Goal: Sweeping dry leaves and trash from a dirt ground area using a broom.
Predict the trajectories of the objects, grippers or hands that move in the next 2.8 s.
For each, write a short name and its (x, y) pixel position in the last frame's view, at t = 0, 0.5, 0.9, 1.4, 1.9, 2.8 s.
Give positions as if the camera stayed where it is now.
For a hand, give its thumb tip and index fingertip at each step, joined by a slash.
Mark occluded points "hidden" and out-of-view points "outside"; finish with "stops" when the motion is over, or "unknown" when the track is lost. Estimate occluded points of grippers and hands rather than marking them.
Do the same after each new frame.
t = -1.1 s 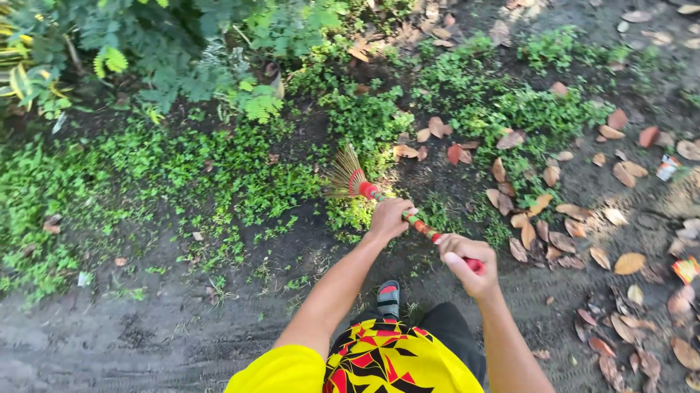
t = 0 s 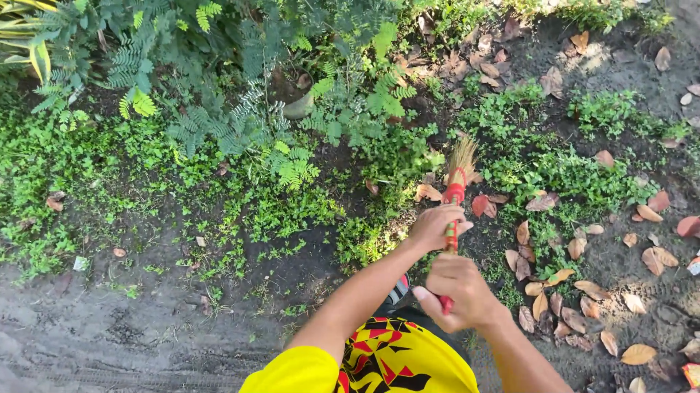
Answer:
straw broom with red and green patterned handle: (453, 218) (390, 205) (407, 210) (414, 226) (448, 217) (547, 198)
curled dry brown leaf: (428, 193) (428, 193) (421, 166) (444, 189) (444, 189) hidden
left hand: (470, 229)/(461, 225) (396, 221)/(406, 205) (418, 229)/(424, 222) (426, 245)/(434, 238) (440, 237)/(449, 227) (535, 212)/(545, 209)
right hand: (419, 291)/(447, 298) (455, 235)/(445, 251) (365, 246)/(374, 260) (428, 305)/(420, 316) (458, 260)/(458, 277) (585, 271)/(586, 284)

